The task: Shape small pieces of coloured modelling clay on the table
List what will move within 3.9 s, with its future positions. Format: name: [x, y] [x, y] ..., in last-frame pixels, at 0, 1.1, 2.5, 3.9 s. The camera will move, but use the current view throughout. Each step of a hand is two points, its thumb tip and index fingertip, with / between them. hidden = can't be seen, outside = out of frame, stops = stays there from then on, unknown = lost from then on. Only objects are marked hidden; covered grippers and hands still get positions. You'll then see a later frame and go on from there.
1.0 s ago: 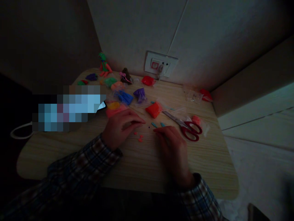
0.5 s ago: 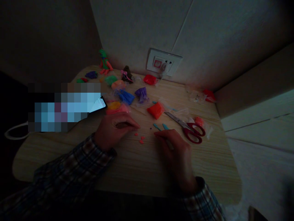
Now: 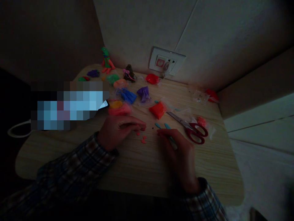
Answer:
right hand: [162, 137]/[157, 134] [163, 136]/[157, 134] [155, 136]/[151, 136] [160, 143]/[153, 135]

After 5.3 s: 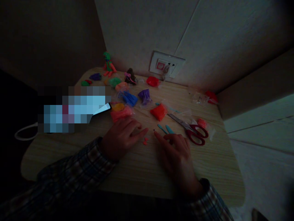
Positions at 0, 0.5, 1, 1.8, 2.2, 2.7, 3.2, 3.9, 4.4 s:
left hand: [140, 133]/[148, 130] [144, 134]/[147, 132] [141, 132]/[147, 130] [146, 130]/[146, 131] [144, 131]/[145, 131] [144, 133]/[145, 134] [143, 131]/[143, 132] stops
right hand: [163, 146]/[155, 134] [160, 146]/[152, 136] [162, 139]/[155, 135] [157, 136]/[153, 136] [155, 137]/[153, 137] [154, 134]/[152, 134] [149, 131]/[147, 130] [149, 131]/[147, 131] [154, 133]/[148, 130]

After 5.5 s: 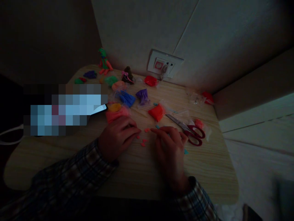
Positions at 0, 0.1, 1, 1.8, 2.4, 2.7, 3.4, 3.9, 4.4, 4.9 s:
left hand: [139, 132]/[141, 134] [139, 132]/[141, 133] [139, 131]/[140, 132] [139, 135]/[140, 136] [139, 135]/[140, 138] [140, 133]/[140, 135] [141, 132]/[142, 127] [140, 133]/[140, 133] [141, 133]/[141, 133] [143, 136]/[144, 136]
right hand: [158, 136]/[150, 131] [156, 135]/[150, 128] [147, 134]/[147, 134] [159, 138]/[150, 133] [161, 137]/[152, 135] [157, 136]/[148, 134] [146, 137]/[145, 136] [155, 135]/[152, 136] stops

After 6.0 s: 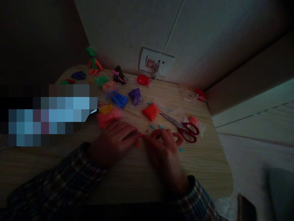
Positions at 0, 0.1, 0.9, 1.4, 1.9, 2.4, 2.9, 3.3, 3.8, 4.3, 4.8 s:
tiny pink clay piece: [139, 142] [139, 142] [139, 142] [139, 142] [138, 142] [138, 142] [139, 141] [131, 134] [132, 131] [132, 131] hidden
tiny coral clay piece: [138, 146] [138, 146] [138, 146] [138, 146] [138, 146] [140, 144] [144, 140] [154, 136] [156, 138] [152, 138] [149, 138]
left hand: [138, 139]/[140, 137] [138, 139]/[140, 137] [138, 138]/[140, 134] [135, 135]/[136, 137] [137, 139]/[137, 141] [140, 143]/[138, 143] [137, 139]/[136, 141] [132, 133]/[130, 133] [131, 132]/[133, 131] [127, 131]/[132, 130] [129, 133]/[134, 133]
right hand: [149, 139]/[142, 136] [150, 138]/[143, 135] [149, 142]/[142, 137] [151, 140]/[146, 139] [142, 143]/[140, 141] [144, 141]/[140, 143] [147, 139]/[145, 140] [155, 135]/[159, 139] [155, 136]/[158, 138] [158, 133]/[156, 137] [154, 136]/[155, 139]

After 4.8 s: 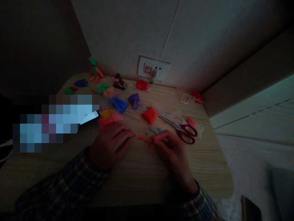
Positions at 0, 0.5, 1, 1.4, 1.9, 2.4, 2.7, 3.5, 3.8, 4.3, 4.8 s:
teal plastic clay knife: [159, 130] [159, 130] [159, 130] [159, 130] [159, 130] [159, 130] [159, 130] [159, 130] [159, 130] [161, 133] [164, 134]
thin teal sculpting tool: [153, 131] [153, 131] [153, 131] [153, 131] [153, 131] [153, 131] [153, 131] [153, 131] [153, 131] [153, 131] [160, 140]
tiny coral clay piece: [148, 141] hidden hidden hidden hidden hidden hidden hidden [138, 150] stops
left hand: [129, 137]/[134, 136] [129, 135]/[134, 135] [129, 135]/[133, 135] [129, 136]/[134, 136] [129, 137]/[134, 137] [130, 136]/[135, 136] [130, 137]/[135, 137] [130, 139]/[136, 139] [130, 145]/[135, 144] [130, 150]/[135, 150] [127, 148]/[134, 149]
right hand: [153, 139]/[154, 142] [150, 140]/[150, 145] [149, 142]/[145, 144] [146, 144]/[145, 147] [148, 142]/[146, 144] [143, 147]/[141, 150] [144, 146]/[141, 148] [140, 149]/[138, 149] [153, 140]/[150, 142] [166, 138]/[165, 138] [170, 136]/[170, 136]

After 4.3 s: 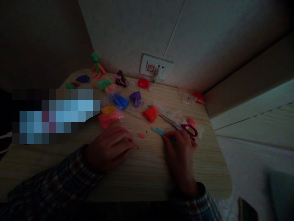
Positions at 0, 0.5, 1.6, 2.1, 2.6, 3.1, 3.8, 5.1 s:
teal plastic clay knife: [161, 132] [164, 133] [147, 150] [145, 149] [144, 149] [158, 141] [142, 153] [164, 135]
thin teal sculpting tool: [155, 130] [159, 139] [152, 137] stops
tiny coral clay piece: [138, 147] [138, 147] hidden hidden hidden hidden [134, 140] [127, 130]
left hand: [129, 148]/[134, 148] [126, 146]/[133, 146] [126, 158]/[135, 152] [128, 156]/[137, 149] [131, 156]/[137, 150] [126, 153]/[134, 148] [130, 145]/[134, 136] [124, 129]/[125, 131]
right hand: [165, 137]/[165, 137] [170, 136]/[170, 135] [151, 147]/[153, 152] [150, 148]/[150, 151] [152, 146]/[149, 151] [164, 141]/[165, 146] [143, 149]/[142, 172] [167, 139]/[166, 141]

